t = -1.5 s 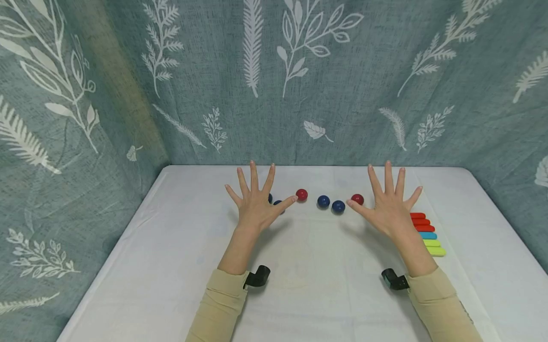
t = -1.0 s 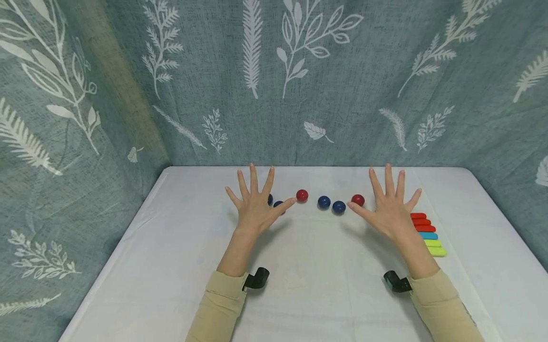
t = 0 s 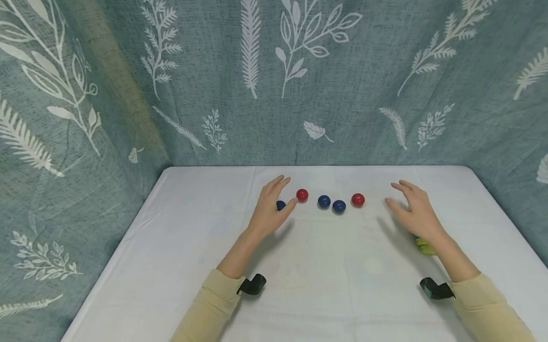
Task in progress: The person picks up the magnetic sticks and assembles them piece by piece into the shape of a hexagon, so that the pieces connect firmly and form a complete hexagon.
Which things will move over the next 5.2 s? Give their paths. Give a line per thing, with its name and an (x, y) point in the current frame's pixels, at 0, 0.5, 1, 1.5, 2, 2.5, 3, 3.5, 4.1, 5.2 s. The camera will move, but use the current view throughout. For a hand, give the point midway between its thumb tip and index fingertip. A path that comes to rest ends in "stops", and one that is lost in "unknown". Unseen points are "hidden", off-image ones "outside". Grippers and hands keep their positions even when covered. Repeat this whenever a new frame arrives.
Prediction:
red magnetic ball: (358, 200) (358, 200) (358, 200) (358, 200) (358, 199) (358, 200) (366, 205) (369, 215) (342, 238) (293, 263)
left hand: (282, 188) (300, 193) (326, 194) (346, 191) (349, 196) (350, 197) (356, 203) (358, 214) (333, 235) (285, 259)
right hand: (375, 190) (396, 197) (402, 206) (400, 211) stops

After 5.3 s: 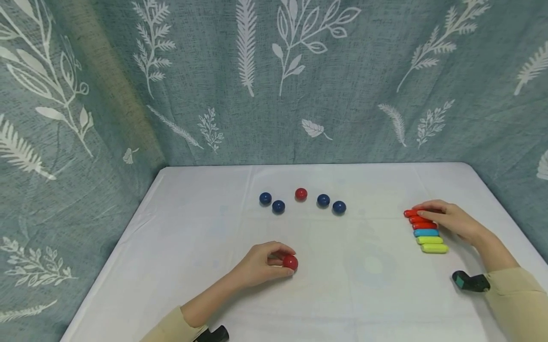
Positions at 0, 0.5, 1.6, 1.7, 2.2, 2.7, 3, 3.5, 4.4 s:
red magnetic stick: (413, 213) (410, 212) (366, 225) (361, 228) (336, 245) (315, 257) (310, 260) stops
right hand: (401, 209) (398, 209) (353, 223) (349, 226) (324, 243) (303, 256) (297, 259) (295, 259) (328, 205)

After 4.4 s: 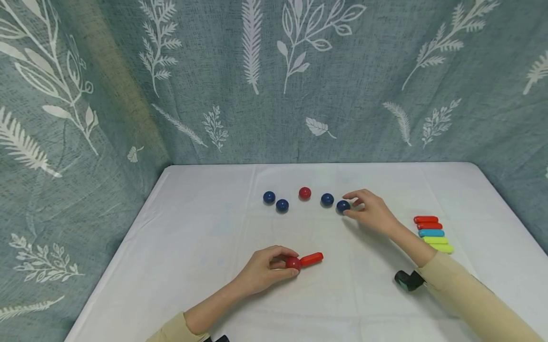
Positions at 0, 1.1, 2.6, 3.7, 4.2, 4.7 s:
dark blue magnetic ball: (343, 207) (339, 230) (328, 248) (323, 250) stops
red magnetic stick: (426, 219) (426, 219) (426, 219) hidden (428, 218) (404, 217)
left hand: (286, 261) (286, 261) (299, 255) (312, 249) stops
right hand: (332, 204) (324, 228) (315, 247) (378, 214) (400, 213) (378, 216)

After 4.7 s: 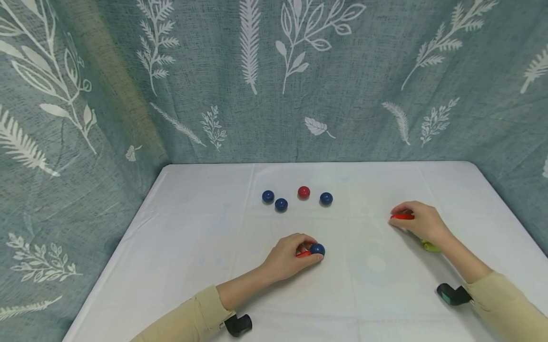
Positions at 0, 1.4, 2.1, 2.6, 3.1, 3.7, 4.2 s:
dark blue magnetic ball: (318, 251) (313, 251) (313, 251) (309, 251) (301, 251) stops
red magnetic stick: (402, 217) (359, 238) (331, 247) (328, 248) (319, 249) stops
dark blue magnetic ball: (326, 199) (326, 199) (326, 199) (326, 199) (326, 199) (325, 199) (326, 212)
right hand: (377, 216) (341, 237) (315, 246) (314, 247) (308, 236) (314, 198) (314, 212)

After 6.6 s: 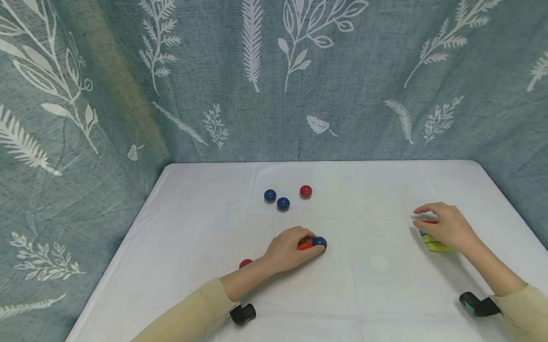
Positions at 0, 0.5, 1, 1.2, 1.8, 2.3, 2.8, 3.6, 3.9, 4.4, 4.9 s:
red magnetic ball: (246, 265) (246, 265) (245, 265) (245, 264) (245, 265) (245, 265) (234, 269) (225, 270) stops
red magnetic stick: hidden hidden hidden hidden hidden hidden (253, 261) (243, 263) stops
dark blue magnetic ball: hidden hidden hidden hidden hidden hidden (269, 253) (259, 254) stops
dark blue magnetic ball: (319, 244) (319, 244) (318, 244) (319, 244) (319, 244) (318, 244) (310, 249) (300, 248) stops
red magnetic stick: (431, 222) (419, 221) (391, 222) (372, 227) (342, 242) (337, 243) (328, 249) (317, 249) stops
red magnetic ball: (306, 192) (306, 192) (306, 192) (306, 192) (306, 192) (306, 192) (306, 192) (306, 192) (306, 192) (305, 195) (318, 215)
right hand: (397, 216) (397, 219) (370, 221) (353, 226) (323, 240) (319, 243) (316, 247) (305, 209) (298, 195) (294, 194) (305, 214)

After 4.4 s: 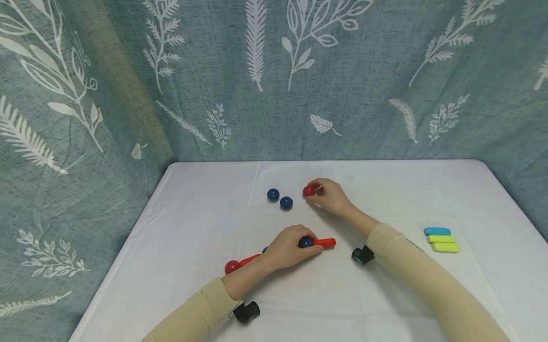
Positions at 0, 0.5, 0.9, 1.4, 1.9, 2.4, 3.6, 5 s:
red magnetic ball: (232, 267) (229, 269) (221, 270) (221, 270) (222, 270) (221, 269) (216, 270) (213, 270)
red magnetic stick: (249, 259) (247, 260) (239, 259) (239, 259) (240, 261) (240, 262) (235, 261) (232, 262)
dark blue magnetic ball: (265, 250) (262, 251) (254, 250) (254, 250) (257, 252) (257, 252) (253, 253) (250, 253)
dark blue magnetic ball: (306, 243) (303, 243) (294, 239) (294, 240) hidden hidden hidden hidden
red magnetic stick: (325, 243) (322, 243) (312, 237) stops
red magnetic ball: (309, 192) (322, 211) (333, 232) (329, 235) (329, 236) (330, 237) (326, 239) (323, 238)
light blue magnetic stick: (438, 231) (438, 231) (438, 231) (438, 231) (438, 231) (438, 231) (412, 224) (344, 239)
left hand: (308, 244) (304, 242) (295, 238) (296, 239) (311, 236) (317, 235) stops
right hand: (298, 191) (309, 210) (318, 231) (315, 236) (317, 236) (331, 232) (387, 223) (325, 238)

